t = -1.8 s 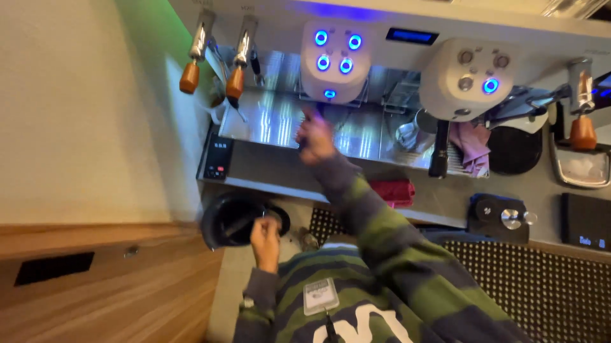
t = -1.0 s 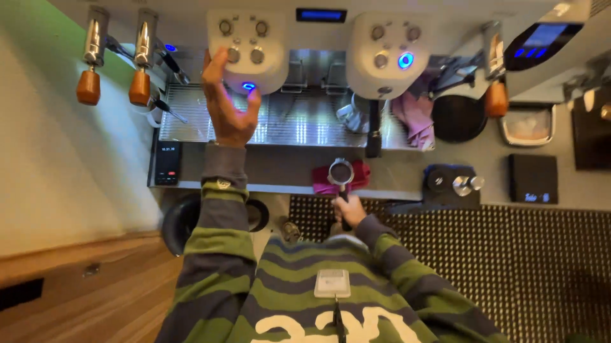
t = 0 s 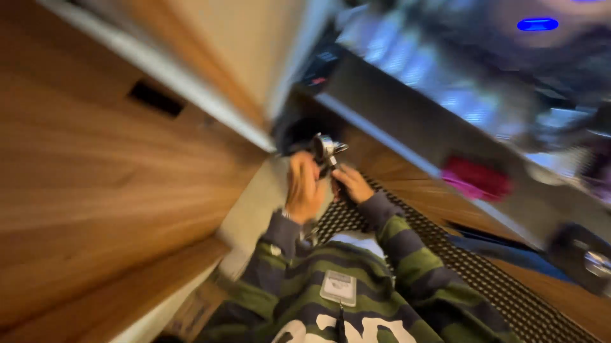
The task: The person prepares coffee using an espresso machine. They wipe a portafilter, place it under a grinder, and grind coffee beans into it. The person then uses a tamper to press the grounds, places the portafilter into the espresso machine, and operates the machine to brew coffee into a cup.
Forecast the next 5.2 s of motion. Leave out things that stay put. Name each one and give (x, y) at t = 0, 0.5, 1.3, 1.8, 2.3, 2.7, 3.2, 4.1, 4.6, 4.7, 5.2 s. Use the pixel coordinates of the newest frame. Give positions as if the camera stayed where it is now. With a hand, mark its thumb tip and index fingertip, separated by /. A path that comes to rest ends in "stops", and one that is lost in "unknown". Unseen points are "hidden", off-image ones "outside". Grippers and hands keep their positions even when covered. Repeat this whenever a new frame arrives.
black-handled portafilter: (328, 157) (312, 135) (445, 237) (566, 325) (556, 322) (539, 314) (532, 302) (533, 323) outside stops
blue cloth: (506, 255) (506, 255) (506, 255) (506, 255) (488, 263) (583, 309) (552, 309) (556, 305) (508, 279) (537, 298) (533, 288)
left hand: (320, 182)/(316, 168) (251, 279)/(244, 277) (331, 224)/(330, 216) (476, 245)/(469, 227) (460, 260)/(448, 249) (550, 324)/(571, 284) (527, 296)/(550, 264) (520, 307)/(547, 274) (494, 284)/(483, 271) (525, 301)/(511, 281) (521, 288)/(526, 287)
right hand: (329, 172)/(329, 180) (311, 155)/(320, 152) (434, 245)/(437, 243) (567, 337)/(543, 323) (560, 334)/(535, 324) (532, 321)/(515, 322) (526, 314)/(522, 315) (529, 326)/(512, 328) outside outside outside

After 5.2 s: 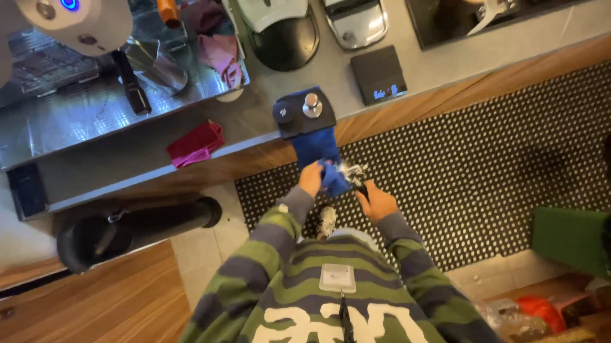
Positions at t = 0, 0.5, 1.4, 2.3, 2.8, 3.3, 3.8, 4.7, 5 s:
black-handled portafilter: (356, 181) (382, 166) (384, 55) (390, 51) (390, 51) (390, 51) (319, 18) (274, 2) outside
blue cloth: (321, 160) (319, 155) (290, 89) stops
left hand: (323, 165)/(329, 160) (335, 170)/(327, 161) (373, 70)/(368, 61) outside (366, 58)/(366, 44) (381, 67)/(377, 47) (328, 42)/(317, 50) (282, 18)/(269, 18) (285, 17)/(271, 18)
right hand: (358, 191)/(365, 190) (373, 180)/(371, 186) (408, 97)/(408, 99) (421, 92)/(416, 73) (417, 96)/(415, 79) (415, 93)/(416, 79) (413, 96)/(412, 81) (423, 122)/(413, 118) (413, 109)/(416, 101)

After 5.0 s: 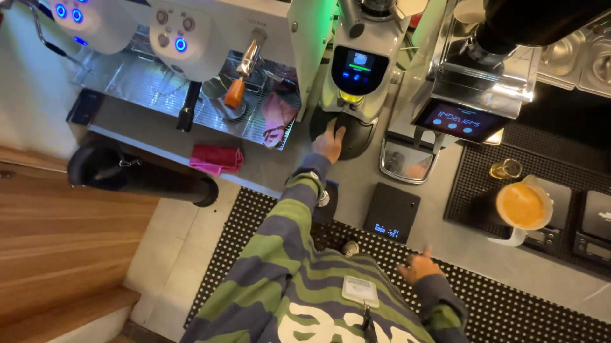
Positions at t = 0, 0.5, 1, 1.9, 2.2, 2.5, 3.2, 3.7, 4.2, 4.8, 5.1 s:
black-handled portafilter: (344, 114) (327, 128) stops
left hand: (342, 129)/(335, 119) (301, 210)/(292, 199) (299, 200)/(295, 176) (304, 200)/(306, 179) (303, 201)/(303, 179) (305, 202)/(306, 179) (305, 204)/(305, 179) (239, 270)/(274, 272) (243, 267)/(254, 268) (295, 184)/(298, 179) (329, 199)/(332, 198)
right hand: (398, 267)/(407, 260) (329, 214)/(333, 198) (315, 196)/(319, 191) (316, 186)/(321, 189) (317, 185)/(322, 187) (319, 184)/(323, 187) (314, 185)/(319, 186) (316, 186)/(321, 186) (317, 186)/(321, 187) (317, 185)/(321, 186) (324, 182)/(327, 177)

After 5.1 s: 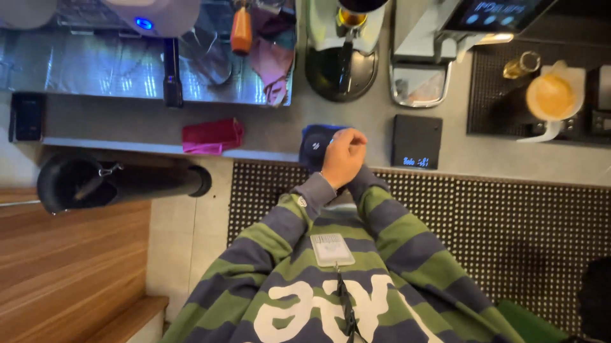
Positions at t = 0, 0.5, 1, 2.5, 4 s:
left hand: (360, 143)/(363, 141) (352, 52)/(339, 52) (348, 62)/(340, 70) (346, 70)/(334, 67) (347, 56)/(331, 56)
right hand: (341, 129)/(341, 123) (332, 134)/(331, 129) (330, 137)/(329, 129) (334, 133)/(336, 132) (354, 175)/(350, 166)

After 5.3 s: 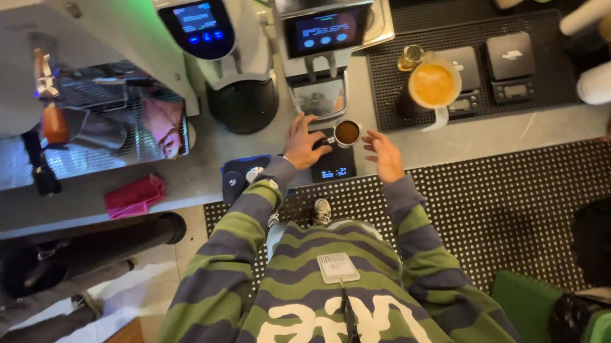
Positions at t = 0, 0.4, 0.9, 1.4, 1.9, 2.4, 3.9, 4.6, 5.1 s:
black-handled portafilter: (334, 137) (338, 141) (338, 141) (331, 148) (272, 212) (235, 235) (252, 208) (253, 213) (265, 215)
silver tamper: (255, 175) (255, 175) (255, 175) (255, 175) (255, 175) (255, 175) (260, 183) (250, 197) (252, 199)
left hand: (330, 147)/(323, 138) (335, 154)/(326, 132) (332, 149)/(322, 130) (330, 161)/(318, 151) (272, 224)/(262, 223) (239, 248)/(234, 242) (257, 223)/(262, 221) (256, 220)/(264, 222) (272, 220)/(262, 228)
right hand: (377, 140)/(368, 133) (370, 158)/(367, 147) (360, 181)/(363, 164) (358, 189)/(349, 169) (296, 136)/(260, 166) (206, 180)/(193, 208) (268, 188)/(270, 177) (261, 202)/(265, 191) (262, 203)/(267, 196)

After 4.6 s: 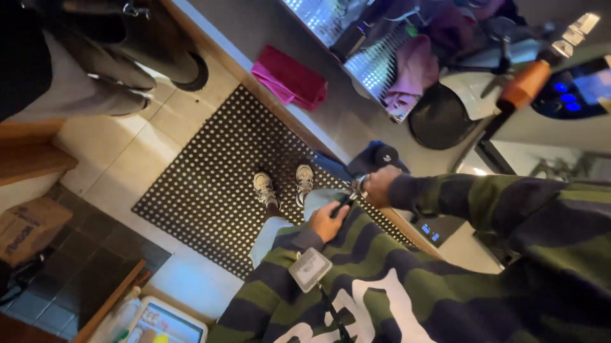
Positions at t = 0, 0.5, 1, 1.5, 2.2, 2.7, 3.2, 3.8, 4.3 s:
black-handled portafilter: (351, 196) (350, 203) (351, 194) (344, 189) (247, 10) outside outside outside outside
black-handled portafilter: (358, 33) (358, 33) (358, 33) (358, 33) (358, 33) (358, 33) (358, 33) (358, 33) (348, 20)
silver tamper: (366, 185) (365, 187) (368, 182) (394, 185) stops
small steel pitcher: (365, 15) (365, 15) (365, 15) (365, 15) (365, 15) (365, 15) (365, 15) (365, 15) (334, 11)
left hand: (351, 206)/(342, 205) (350, 211)/(331, 204) (350, 205)/(340, 211) (335, 200)/(325, 210) (214, 53)/(189, 32) (141, 12)/outside outside outside outside
right hand: (369, 198)/(376, 191) (369, 199)/(377, 199) (364, 190)/(374, 182) (388, 189)/(393, 177) (203, 31)/(206, 28) outside outside outside (366, 16)/(345, 16)

